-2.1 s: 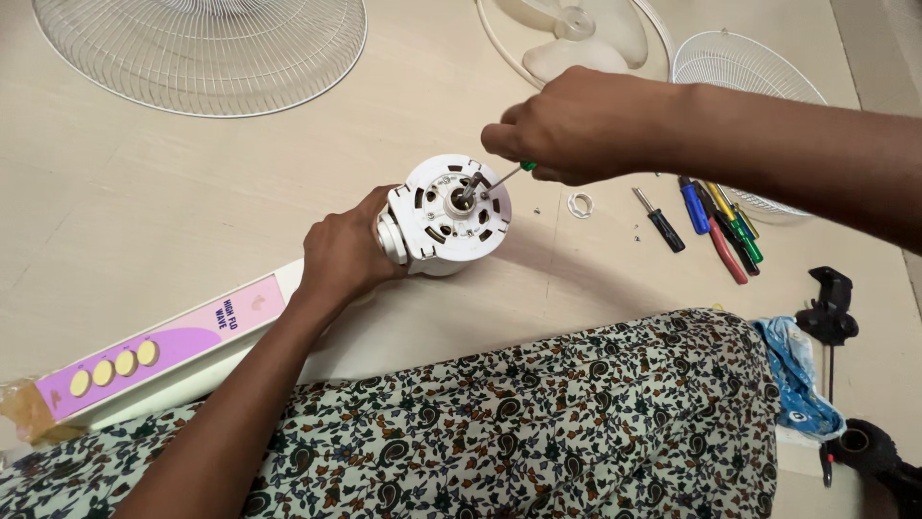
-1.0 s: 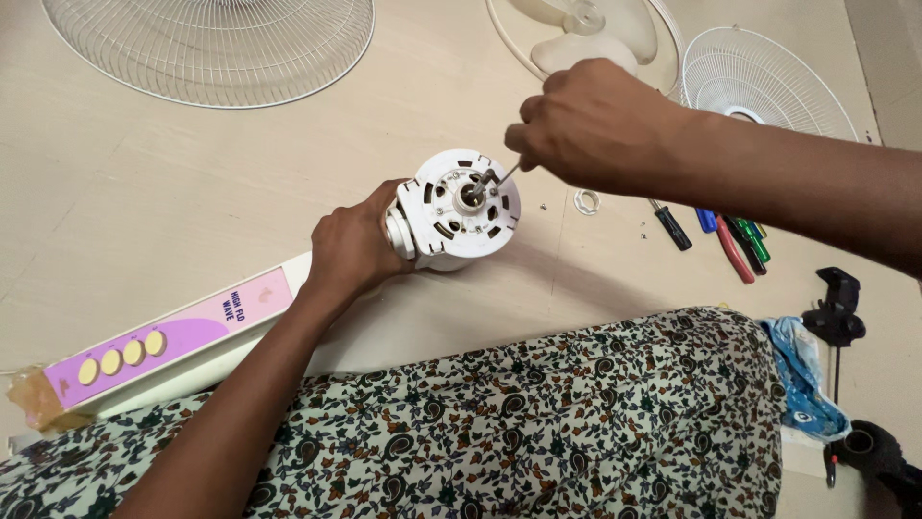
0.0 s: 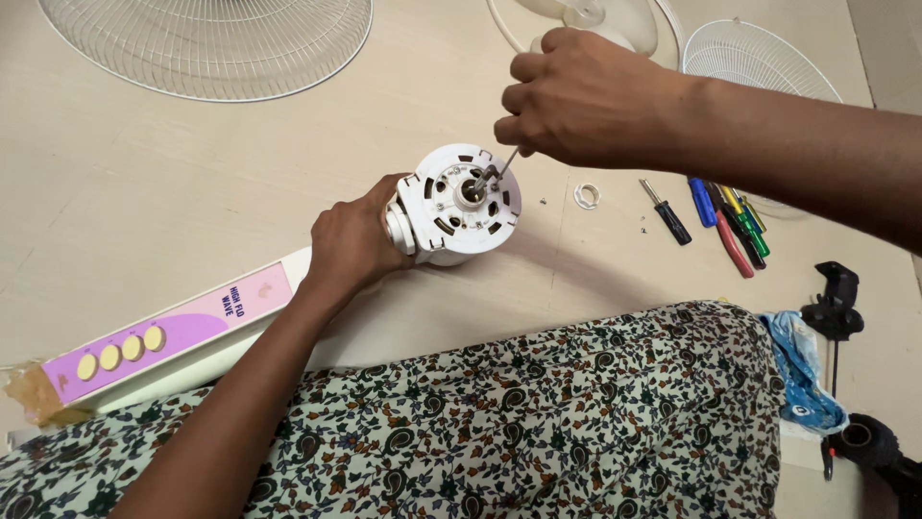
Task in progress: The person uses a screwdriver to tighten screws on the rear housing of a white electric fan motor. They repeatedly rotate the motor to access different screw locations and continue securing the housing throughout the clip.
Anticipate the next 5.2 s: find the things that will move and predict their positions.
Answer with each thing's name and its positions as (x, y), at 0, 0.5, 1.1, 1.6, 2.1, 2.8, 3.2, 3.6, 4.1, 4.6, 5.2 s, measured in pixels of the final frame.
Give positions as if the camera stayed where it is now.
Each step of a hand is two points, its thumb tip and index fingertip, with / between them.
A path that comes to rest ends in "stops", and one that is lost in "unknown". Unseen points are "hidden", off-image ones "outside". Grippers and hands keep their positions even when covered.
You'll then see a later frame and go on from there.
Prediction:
white fan motor with stand column: (458, 206) (458, 205) (458, 205) (458, 206) (456, 206) (454, 208) (455, 208) (457, 210) (458, 208) (459, 208) (462, 231)
small green-handled screwdriver: (516, 154) (524, 156) (516, 171) (514, 168) (530, 152) (554, 165) (570, 174) (569, 174) (563, 171) (579, 171) (540, 251)
left hand: (417, 257)/(408, 180) (414, 261)/(407, 181) (418, 257)/(408, 181) (417, 258)/(408, 183) (422, 263)/(406, 183) (416, 259)/(402, 183) (412, 265)/(397, 191) (413, 264)/(397, 193) (413, 263)/(397, 194) (416, 262)/(399, 189) (436, 267)/(414, 206)
right hand: (531, 151)/(541, 129) (540, 161)/(541, 140) (534, 163)/(559, 145) (518, 165)/(543, 133) (539, 157)/(558, 138) (546, 184)/(565, 169) (563, 191)/(577, 181) (565, 191)/(576, 175) (565, 180)/(577, 167) (578, 179)/(586, 173) (523, 227)/(511, 243)

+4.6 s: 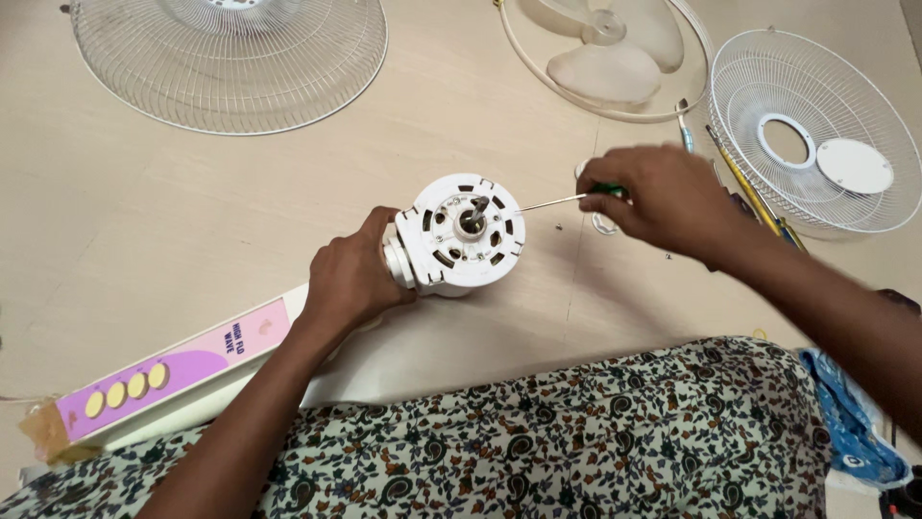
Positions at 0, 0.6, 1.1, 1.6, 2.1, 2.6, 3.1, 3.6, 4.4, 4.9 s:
white fan motor with stand column: (461, 236) (465, 260) (472, 251) (540, 154) (498, 164) (422, 185) (444, 219) (440, 221) (349, 203) (398, 156)
small green-handled screwdriver: (588, 195) (546, 282) (515, 299) (501, 249) (503, 236) (504, 227) (534, 240) stops
left hand: (416, 295)/(398, 219) (437, 299)/(415, 236) (415, 272)/(442, 221) (481, 179)/(554, 107) (456, 216)/(536, 116) (387, 246)/(372, 147) (397, 274)/(376, 191) (343, 133)/(365, 177) (280, 190)/(284, 186) (331, 154)/(326, 172)
right hand: (587, 204)/(596, 196) (533, 251)/(523, 266) (531, 219)/(481, 248) (573, 194)/(518, 174) (537, 180)/(501, 171) (485, 225)/(496, 220) (524, 225)/(472, 204) (537, 251)/(513, 170) (461, 225)/(447, 220) (492, 210)/(455, 212)

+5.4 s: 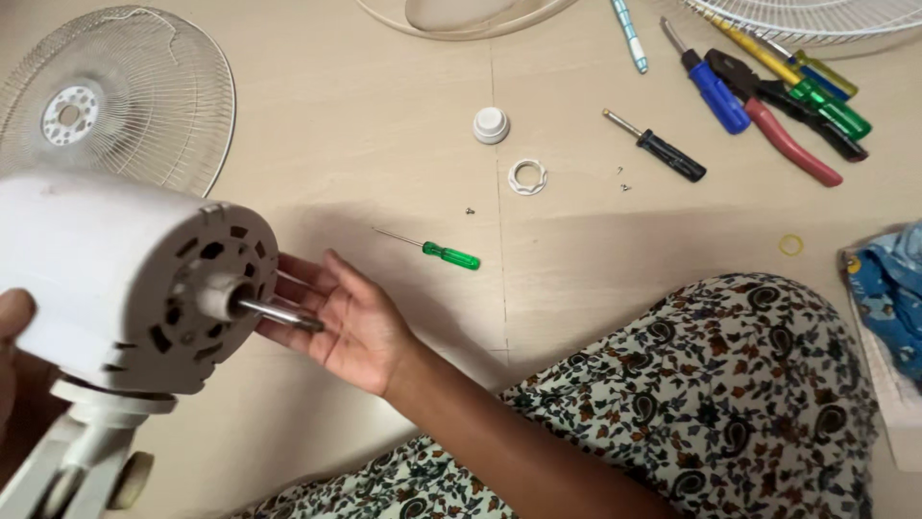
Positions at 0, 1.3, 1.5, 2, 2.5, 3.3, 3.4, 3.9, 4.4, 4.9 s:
white fan motor with stand column: (130, 288) (350, 332) (354, 335) (329, 345) (342, 365) (334, 370) (332, 366) (345, 365) (337, 360) (331, 361)
small silver screw: hidden (375, 253) (390, 261) (382, 276) hidden hidden hidden hidden hidden (359, 327)
left hand: outside/(51, 308) (288, 319)/(343, 390) (292, 310)/(353, 391) (310, 426)/(236, 321) (316, 436)/(264, 318) (327, 443)/(282, 325) (325, 436)/(280, 335) (318, 434)/(283, 337) (319, 417)/(273, 327) (328, 423)/(270, 330)
right hand: (329, 261)/(275, 277) (380, 233)/(372, 267) (407, 243)/(391, 272) (402, 252)/(388, 281) (423, 285)/(406, 310) (418, 309)/(405, 318) (406, 305)/(399, 316) (420, 303)/(415, 309) (391, 331)/(391, 322) (377, 330)/(374, 312)

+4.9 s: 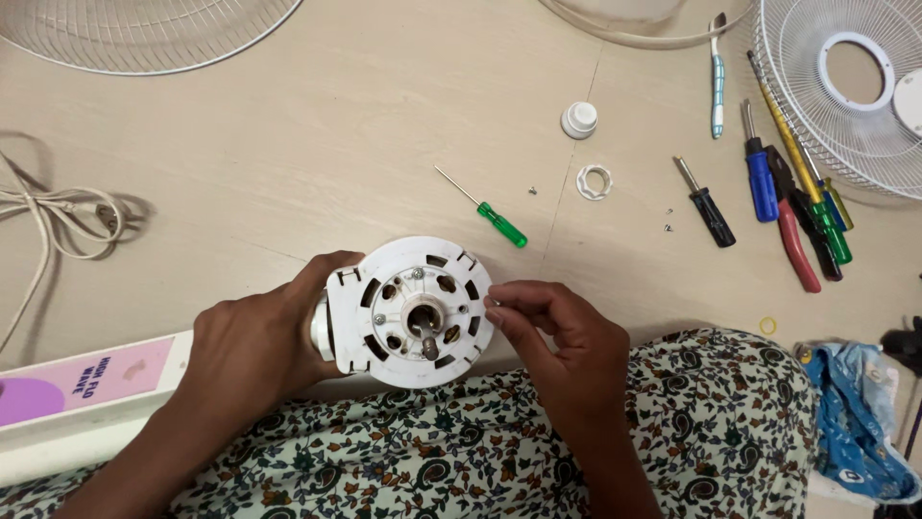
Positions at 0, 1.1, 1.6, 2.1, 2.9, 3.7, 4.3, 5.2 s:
white fan motor with stand column: (411, 314) (418, 308) (414, 296) (408, 281) stops
small green-handled screwdriver: (486, 211) (486, 211) (486, 211) (561, 225) (571, 314) (489, 297) (484, 264) (525, 284)
small silver screw: (496, 303) (467, 313) (456, 291) (456, 291) (454, 278) (419, 300) (432, 295) (422, 301)
left hand: (390, 375)/(351, 254) (369, 361)/(348, 261) (371, 367)/(341, 256) (365, 368)/(335, 251) (373, 362)/(338, 244) (369, 368)/(336, 248) stops
right hand: (498, 310)/(499, 290) (469, 324)/(474, 291) (526, 243)/(527, 220) (601, 229)/(591, 218) (588, 334)/(603, 305) (512, 320)/(514, 280) (513, 284)/(525, 225) (542, 304)/(522, 268)

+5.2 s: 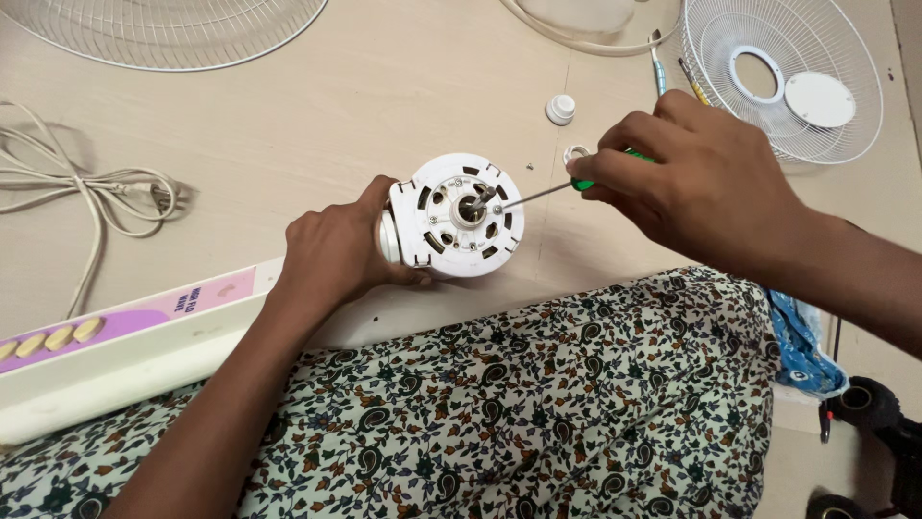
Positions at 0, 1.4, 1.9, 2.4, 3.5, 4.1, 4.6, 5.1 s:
white fan motor with stand column: (457, 216) (459, 216) (459, 214) (460, 213) (459, 230) (463, 224) (457, 280) (453, 302)
small green-handled screwdriver: (581, 182) (569, 175) (577, 178) (586, 174) (551, 216) (526, 216) stops
left hand: (428, 292)/(393, 198) (431, 291)/(395, 195) (434, 291)/(394, 198) (433, 289)/(395, 198) (427, 286)/(405, 193) (432, 272)/(390, 214) (460, 283)/(417, 254) (471, 307)/(432, 277)
right hand: (591, 194)/(581, 170) (601, 182)/(567, 170) (608, 181)/(574, 176) (613, 167)/(599, 161) (547, 225)/(535, 218) (502, 181)/(460, 166) (461, 208)/(424, 233) (420, 226)/(386, 253)

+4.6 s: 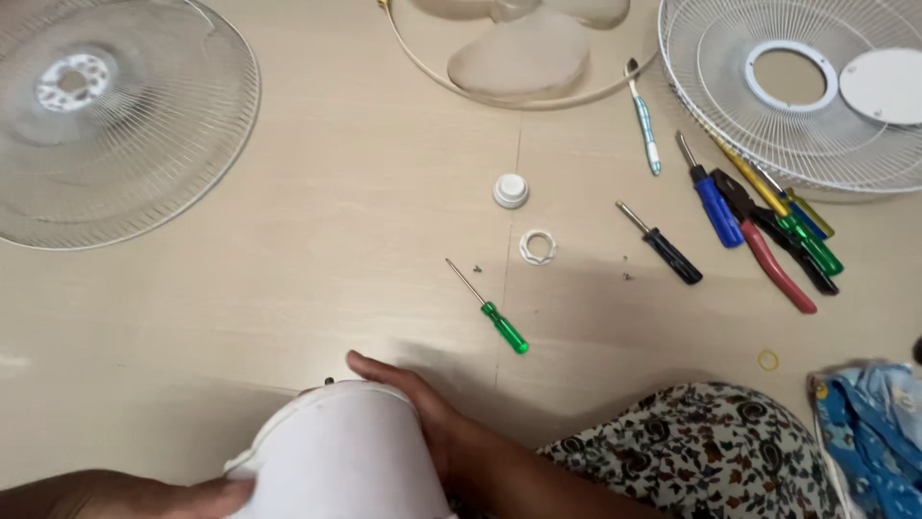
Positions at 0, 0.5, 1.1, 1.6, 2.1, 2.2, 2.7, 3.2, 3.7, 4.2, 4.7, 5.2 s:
white fan motor with stand column: (346, 458) (357, 476) (380, 485) (247, 362) (309, 245) (314, 240) (171, 412) (196, 340) (218, 336) (248, 348) (286, 405) (288, 437)
left hand: (286, 509)/(306, 425) outside/(324, 451) outside/(325, 444) (188, 460)/(167, 339) (311, 466)/(187, 209) (330, 360)/(141, 174) (260, 390)/(115, 328) (216, 391)/(179, 342) (120, 289)/(179, 292) (174, 323)/(245, 332) (170, 399)/(221, 390) (191, 374)/(223, 364)
right hand: (359, 352)/(320, 392) (336, 370)/(306, 406) (365, 325)/(319, 358) (380, 300)/(301, 349) (468, 274)/(326, 262) (461, 278)/(329, 260) (359, 292)/(319, 311) (322, 306)/(309, 320) (334, 322)/(306, 342) (345, 327)/(329, 329) (386, 324)/(329, 319) (409, 371)/(377, 377)

